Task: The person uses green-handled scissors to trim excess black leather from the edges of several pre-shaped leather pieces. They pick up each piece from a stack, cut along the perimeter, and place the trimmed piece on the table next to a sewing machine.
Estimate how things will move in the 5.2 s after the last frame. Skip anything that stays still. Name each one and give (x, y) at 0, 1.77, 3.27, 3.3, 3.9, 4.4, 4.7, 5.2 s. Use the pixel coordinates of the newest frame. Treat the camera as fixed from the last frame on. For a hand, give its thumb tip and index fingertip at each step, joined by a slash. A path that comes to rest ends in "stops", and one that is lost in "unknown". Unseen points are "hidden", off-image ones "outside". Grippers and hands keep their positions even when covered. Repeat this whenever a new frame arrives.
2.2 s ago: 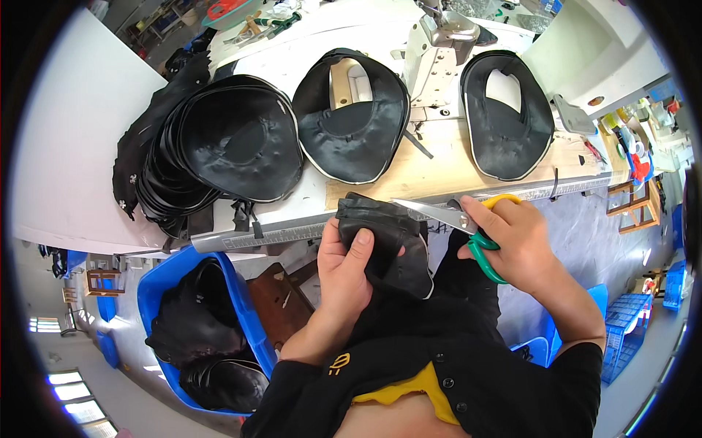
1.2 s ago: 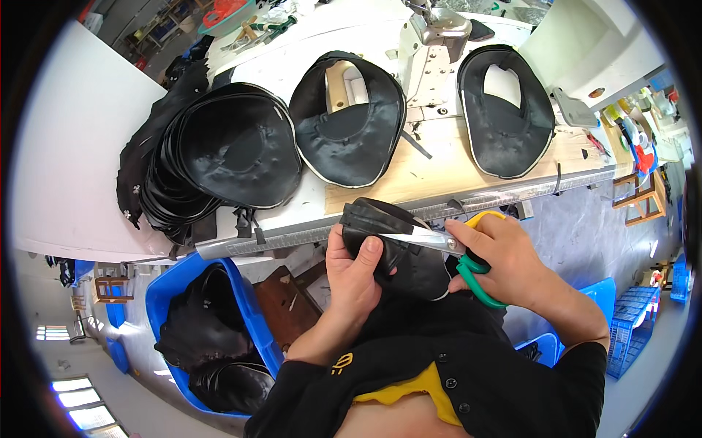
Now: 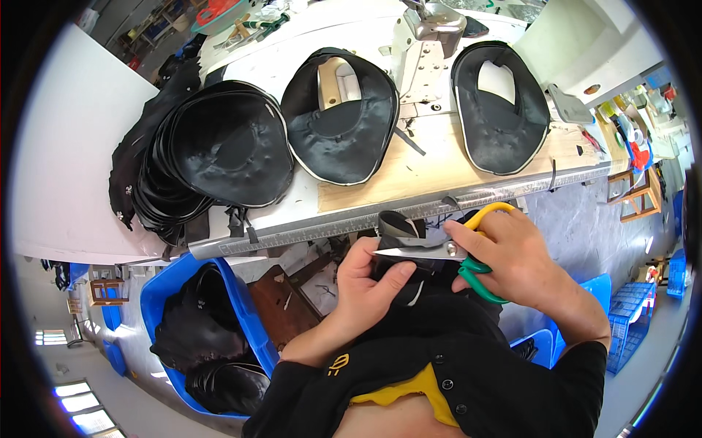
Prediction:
green and yellow handled scissors: (458, 252) (446, 213) (489, 192) (488, 192) (473, 206) (470, 190) (474, 157) (476, 159)
black leather shoe upper: (401, 252) (362, 214) (329, 97) (329, 97) (329, 97) (329, 97) hidden hidden
black leather shoe upper: (231, 146) (231, 146) (231, 146) (231, 146) (239, 179) (190, 156) (319, 111) (330, 107)
left hand: (407, 264)/(397, 247) (318, 142)/(314, 119) (281, 76)/(261, 50) (260, 85)/(240, 62) (194, 123)/(194, 117) (184, 75)/(189, 61) (295, 28)/(292, 28) (308, 47)/(296, 32)
right hand: (462, 281)/(455, 227) (423, 235)/(421, 189) (464, 200)/(473, 168) (463, 201)/(473, 168) (445, 222)/(457, 179) (442, 200)/(452, 161) (457, 162)/(461, 136) (460, 166)/(463, 138)

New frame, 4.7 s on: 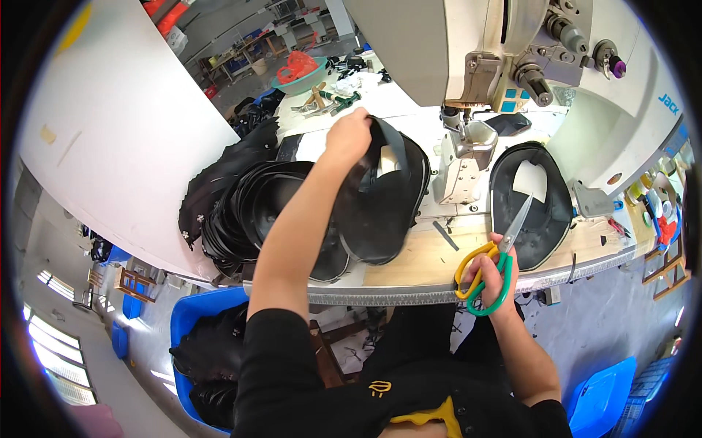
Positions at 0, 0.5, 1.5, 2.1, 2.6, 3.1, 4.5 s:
green and yellow handled scissors: (499, 254) (501, 256) (562, 294) (580, 250) (582, 245) (562, 250) (576, 266)
black leather shoe upper: (283, 214) (283, 214) (489, 297) (521, 226) (518, 237) (514, 242) (529, 214)
left hand: (366, 121)/(363, 119) (375, 139)/(367, 123) (512, 345)/(523, 323) (502, 241)/(491, 214) (518, 280)/(515, 252) (483, 225)/(481, 200) (276, 194)/(271, 184)
right hand: (484, 258)/(491, 234) (485, 261)/(492, 236) (534, 300)/(545, 267) (561, 241)/(576, 222) (567, 251)/(577, 229) (552, 260)/(562, 239) (560, 266)/(576, 245)

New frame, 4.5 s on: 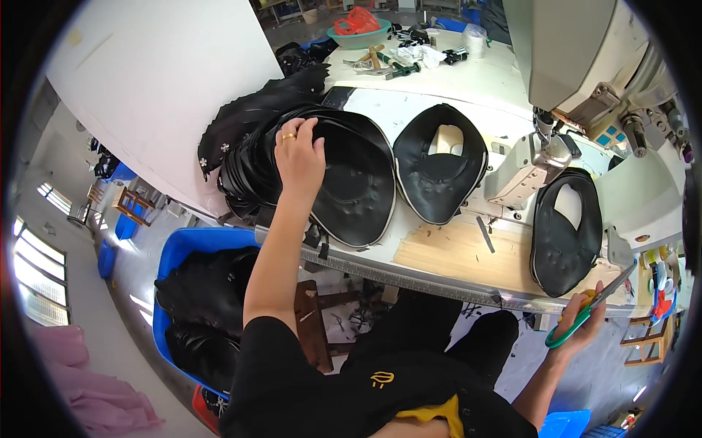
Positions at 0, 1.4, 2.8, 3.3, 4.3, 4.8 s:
green and yellow handled scissors: (589, 304) (528, 259) (527, 274) (503, 265) (489, 267) (495, 273)
black leather shoe upper: (349, 181) (458, 289) (449, 306) (442, 306) (437, 320) (437, 323)
left hand: (321, 138)/(319, 126) (463, 296)/(470, 258) (450, 273)/(455, 265) (432, 274)/(447, 265) (443, 277)/(461, 269) (449, 282)/(456, 278)
right hand: (576, 299)/(595, 285) (507, 265)/(520, 235) (506, 277)/(515, 247) (485, 264)/(512, 238) (471, 282)/(483, 248) (479, 281)/(485, 256)

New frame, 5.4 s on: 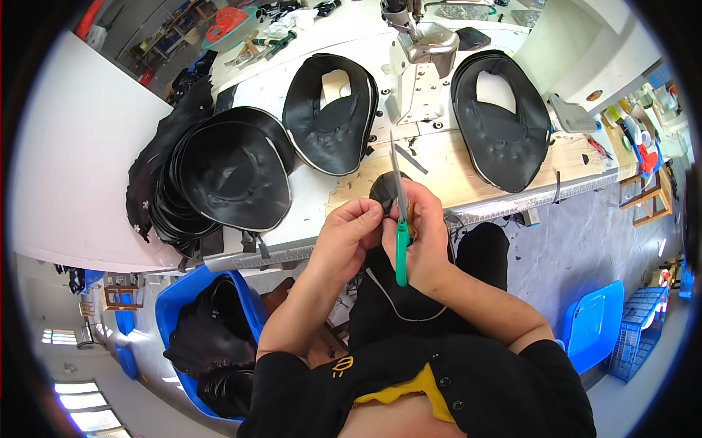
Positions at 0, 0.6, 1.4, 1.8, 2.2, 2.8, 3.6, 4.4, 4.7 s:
green and yellow handled scissors: (401, 221) (440, 179) (417, 189) (414, 187) (421, 183) (449, 187) (484, 180) (437, 190) (437, 189)
black leather shoe upper: (393, 274) (405, 250) (403, 261) (403, 262) (406, 261) (404, 254) (413, 253) stops
small black scrap strip: hidden hidden hidden hidden hidden (395, 197) (410, 188) (240, 244) (254, 239)
left hand: (377, 202)/(382, 210) (331, 195)/(342, 204) (381, 203)/(381, 189) (382, 196)/(379, 188) (391, 192)/(393, 190) (382, 187)/(388, 186) (396, 179)/(400, 183) (232, 247)/(230, 246) (261, 245)/(255, 241)
right hand: (387, 222)/(402, 183) (412, 201)/(427, 156) (396, 202)/(408, 161) (396, 200)/(408, 160) (405, 200)/(414, 158) (427, 207)/(434, 168) (495, 183)/(470, 164) (425, 202)/(430, 170) (427, 207)/(430, 168)

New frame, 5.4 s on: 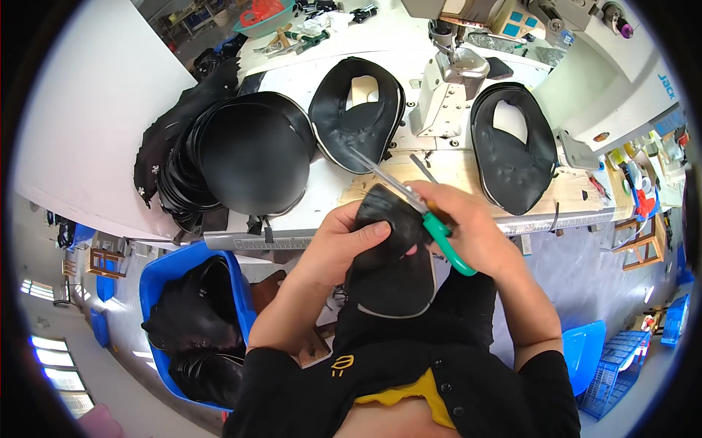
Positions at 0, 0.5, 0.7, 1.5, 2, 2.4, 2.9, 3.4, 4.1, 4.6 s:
green and yellow handled scissors: (430, 219) (477, 231) (467, 234) (460, 252) (469, 250) (455, 256) (459, 244) (458, 250) (468, 242) (480, 222)
black leather shoe upper: (391, 254) (401, 256) (401, 260) (401, 273) (391, 266) (392, 268) (395, 268) (400, 271) (405, 267) (415, 248)
left hand: (386, 227)/(399, 213) (383, 228)/(383, 206) (384, 237)/(386, 214) (406, 265)/(401, 258) (368, 240)/(366, 232) (361, 239)/(363, 225) (367, 240)/(364, 221) (383, 252)/(379, 235) (400, 263)/(395, 249) (326, 217)/(366, 191)
right hand: (428, 234)/(419, 186) (476, 246)/(472, 205) (468, 248)/(462, 209) (470, 258)/(453, 223) (459, 290)/(461, 228) (450, 292)/(450, 234) (458, 271)/(452, 225) (455, 276)/(452, 230) (461, 274)/(460, 226) (455, 249)/(468, 195)

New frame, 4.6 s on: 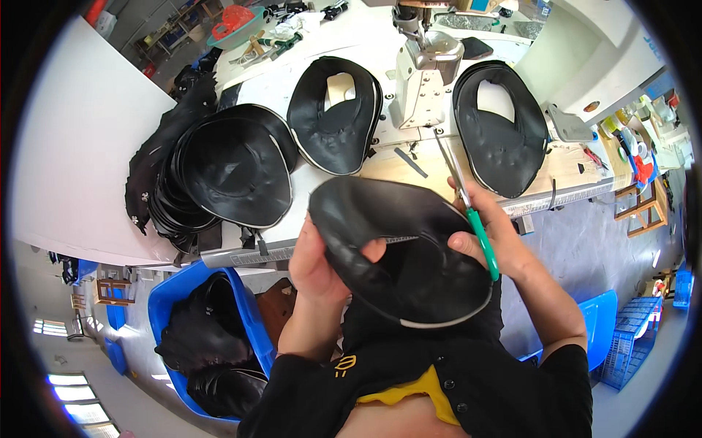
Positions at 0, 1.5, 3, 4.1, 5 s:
green and yellow handled scissors: (471, 211) (525, 155) (523, 194) (404, 205) (565, 150)
black leather shoe upper: (400, 250) (497, 132) (501, 123) (501, 123) hidden
black leather shoe upper: (237, 171) (237, 171) (223, 183) (374, 248) (508, 133)
left hand: (305, 230)/(342, 197) (482, 173)/(474, 155) (183, 144)/(181, 140) (370, 209)/(366, 190) (487, 160)/(468, 132)
right hand: (447, 243)/(454, 184) (527, 161)/(541, 138) (509, 193)/(524, 165) (398, 224)/(405, 174) (548, 150)/(566, 126)

